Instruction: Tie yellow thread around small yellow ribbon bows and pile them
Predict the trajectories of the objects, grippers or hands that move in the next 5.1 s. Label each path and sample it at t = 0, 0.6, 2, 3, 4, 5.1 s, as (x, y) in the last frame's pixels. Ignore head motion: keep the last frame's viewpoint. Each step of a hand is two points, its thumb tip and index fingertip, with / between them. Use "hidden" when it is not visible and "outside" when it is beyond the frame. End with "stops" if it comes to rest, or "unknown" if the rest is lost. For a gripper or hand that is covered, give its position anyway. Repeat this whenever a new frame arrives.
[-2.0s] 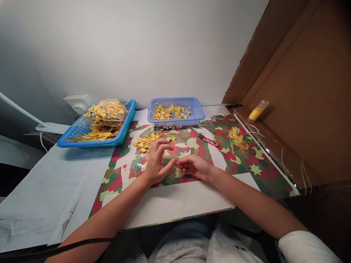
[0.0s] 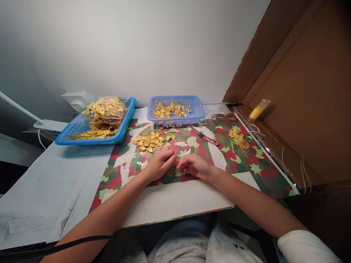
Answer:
pink thread snips: (208, 138) (208, 138) (200, 134) (184, 153) (205, 140) (205, 140)
needle with yellow thread: (177, 161) (177, 161) (177, 158) (177, 154) hidden (197, 161)
left hand: (175, 155)/(168, 165) (173, 154)/(165, 163) (177, 154)/(175, 164) (177, 153)/(175, 162) (197, 205)/(187, 211) (176, 166)/(180, 162)
right hand: (181, 163)/(178, 168) (182, 164)/(181, 171) (199, 139)/(202, 140) (184, 153)/(183, 158) (173, 168)/(175, 176) (214, 128)/(212, 127)

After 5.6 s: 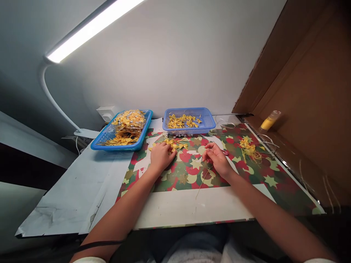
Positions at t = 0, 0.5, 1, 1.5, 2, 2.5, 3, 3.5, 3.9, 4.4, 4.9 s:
small yellow ribbon bow: hidden (163, 146) (186, 154) (187, 156) (187, 161) (189, 164) stops
needle with yellow thread: (202, 179) (201, 182) (199, 185) (199, 186) stops
left hand: (175, 151)/(171, 153) (164, 150)/(166, 147) (188, 159)/(182, 156) (190, 160)/(190, 159) (190, 162)/(190, 157) (189, 165)/(190, 157) (189, 166)/(189, 158) (189, 166)/(190, 158) (190, 167)/(191, 160) (189, 165)/(190, 158) (189, 165)/(189, 158)
right hand: (206, 148)/(206, 150) (197, 155)/(199, 159) (195, 162)/(195, 165) (196, 161)/(195, 165) (195, 165)/(194, 169) (196, 166)/(192, 171) stops

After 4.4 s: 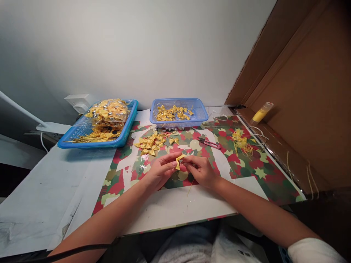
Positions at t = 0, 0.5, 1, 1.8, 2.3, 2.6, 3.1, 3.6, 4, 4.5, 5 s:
right hand: (185, 164)/(182, 168) (185, 164)/(182, 168) (186, 164)/(182, 168) (186, 164)/(182, 169) (187, 164)/(183, 169) (186, 165)/(182, 169) (184, 163)/(181, 168) (186, 162)/(183, 170) (185, 163)/(182, 170) (184, 163)/(183, 168) (189, 157)/(185, 158)

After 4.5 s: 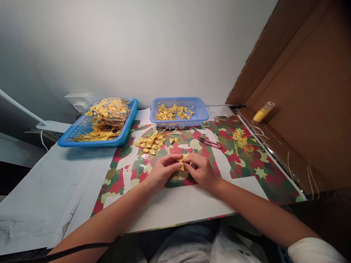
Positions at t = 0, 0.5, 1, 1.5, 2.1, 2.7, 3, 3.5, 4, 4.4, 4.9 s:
needle with yellow thread: (190, 186) (191, 182) (192, 182) (213, 152) (199, 163) (196, 160) (194, 160) (194, 155) (190, 154) (191, 155) (189, 150)
small silver bell: hidden hidden hidden hidden hidden hidden hidden (181, 133) (188, 143) (188, 145) (188, 151)
left hand: (183, 164)/(182, 157) (185, 166)/(184, 158) (184, 166)/(186, 160) (179, 168)/(185, 161) (161, 149)/(166, 145) (184, 132)/(187, 132) (183, 133)/(185, 134) (188, 133)/(190, 132) (188, 141)/(188, 139) (188, 143)/(189, 142) (189, 148)/(189, 147)
right hand: (184, 163)/(183, 167) (189, 156)/(185, 157) (183, 160)/(181, 164) (263, 125)/(258, 131) (222, 140)/(217, 136) (196, 144)/(195, 147) (193, 146)/(192, 150) (193, 144)/(192, 148) (190, 147)/(188, 150) stops

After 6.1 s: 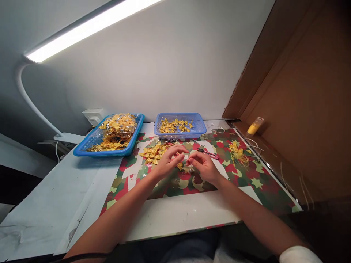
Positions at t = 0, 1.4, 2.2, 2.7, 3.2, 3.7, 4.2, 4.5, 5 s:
small yellow ribbon bow: (180, 166) (171, 150) (179, 158) (183, 161) (183, 162) (183, 163) (184, 165) (184, 165) (182, 159)
needle with yellow thread: (188, 158) (195, 157) (187, 161) (186, 167) (186, 167) (186, 168) (187, 173) (187, 176) (188, 181)
small silver bell: (191, 169) (170, 158) (179, 166) hidden hidden hidden hidden hidden hidden
left hand: (185, 157)/(187, 157) (170, 153)/(168, 154) (181, 161)/(177, 158) (185, 165)/(179, 166) (185, 165)/(178, 167) (183, 166)/(180, 168) (184, 166)/(180, 169) (183, 167)/(180, 169) (179, 164)/(181, 165)
right hand: (190, 158)/(188, 162) (225, 152)/(221, 156) (186, 159)/(191, 167) (187, 163)/(192, 171) (187, 164)/(191, 171) (186, 164)/(191, 172) (186, 166)/(190, 174) (186, 165)/(189, 174) (183, 163)/(183, 170)

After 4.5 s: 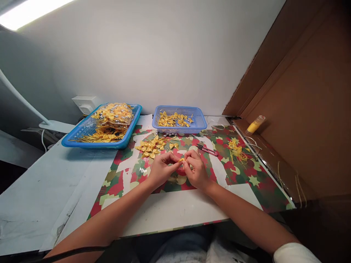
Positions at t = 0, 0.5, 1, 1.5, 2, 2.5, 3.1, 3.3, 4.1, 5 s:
left hand: (182, 162)/(179, 165) (178, 160)/(180, 161) (177, 159)/(180, 161) (179, 158)/(176, 157) (178, 162)/(176, 162) (179, 161)/(177, 163) (179, 162)/(177, 163) (178, 162)/(177, 164) (175, 162)/(177, 165) (180, 166)/(178, 172)
right hand: (185, 161)/(188, 170) (182, 159)/(181, 165) (184, 160)/(181, 165) (184, 162)/(182, 167) (183, 163)/(184, 170) (183, 163)/(182, 169) (183, 163)/(183, 169) (183, 163)/(182, 169) (182, 162)/(180, 167) (182, 165)/(180, 172)

